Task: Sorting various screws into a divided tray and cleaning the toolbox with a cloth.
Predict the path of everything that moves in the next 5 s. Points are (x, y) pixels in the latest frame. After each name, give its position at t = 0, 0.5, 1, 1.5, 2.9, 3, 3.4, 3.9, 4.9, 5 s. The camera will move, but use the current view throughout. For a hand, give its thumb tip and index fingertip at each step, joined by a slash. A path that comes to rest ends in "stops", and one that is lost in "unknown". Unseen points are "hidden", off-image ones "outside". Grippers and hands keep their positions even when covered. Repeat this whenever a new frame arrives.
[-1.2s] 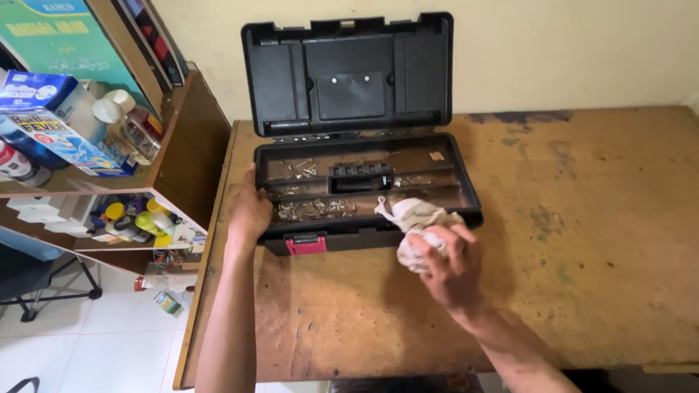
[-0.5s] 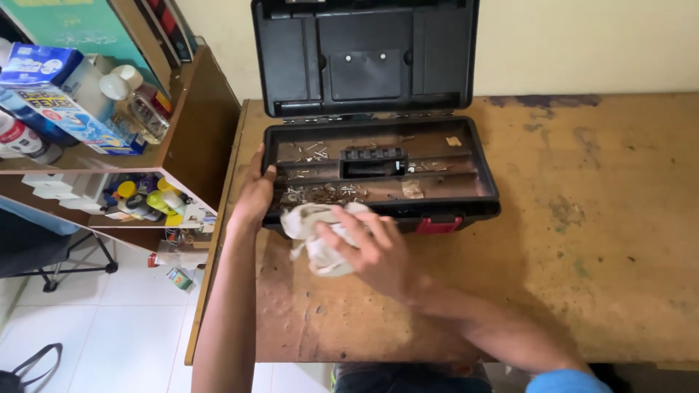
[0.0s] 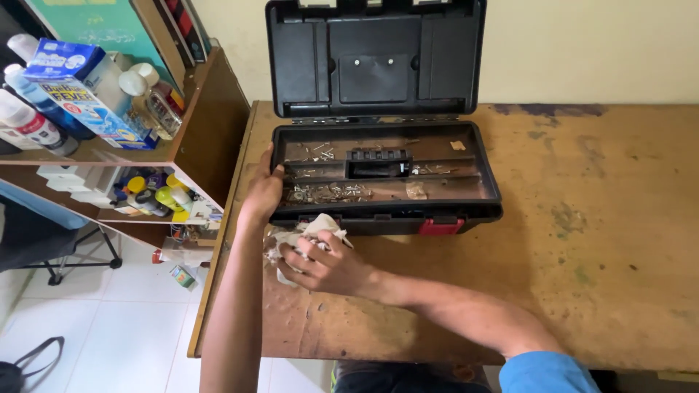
crumpled white cloth: (304, 247) (347, 236) (329, 243) (399, 242) (428, 241) (401, 237) (450, 232) (417, 228) (470, 243) (480, 245)
right hand: (288, 255)/(287, 255) (338, 230)/(332, 231) (325, 254)/(320, 251) (394, 254)/(390, 251) (425, 241)/(417, 237) (402, 238)/(394, 233) (441, 233)/(442, 223) (410, 234)/(413, 220) (465, 243)/(461, 237) (479, 246)/(473, 240)

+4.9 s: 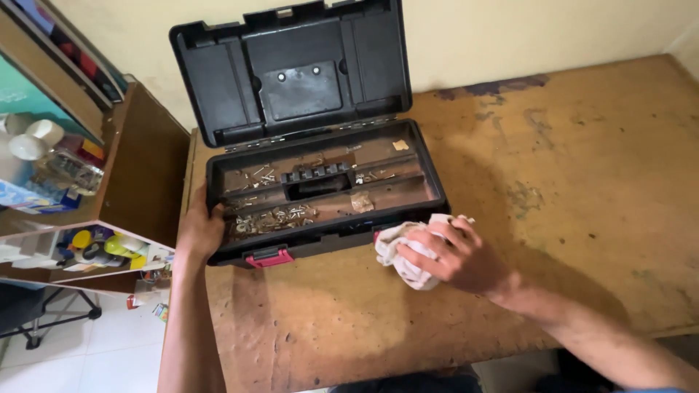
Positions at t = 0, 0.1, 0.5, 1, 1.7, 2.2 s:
crumpled white cloth: (417, 250) (429, 248) (400, 255) (444, 240) (474, 206) (431, 132)
left hand: (223, 201)/(211, 178) (224, 202)/(211, 179) (224, 203)/(209, 179) (224, 203)/(207, 180) (218, 204)/(202, 179) (214, 194)/(196, 175)
right hand: (412, 251)/(407, 244) (429, 249)/(423, 244) (398, 257)/(391, 257) (439, 238)/(436, 234) (461, 202)/(466, 183) (418, 131)/(418, 134)

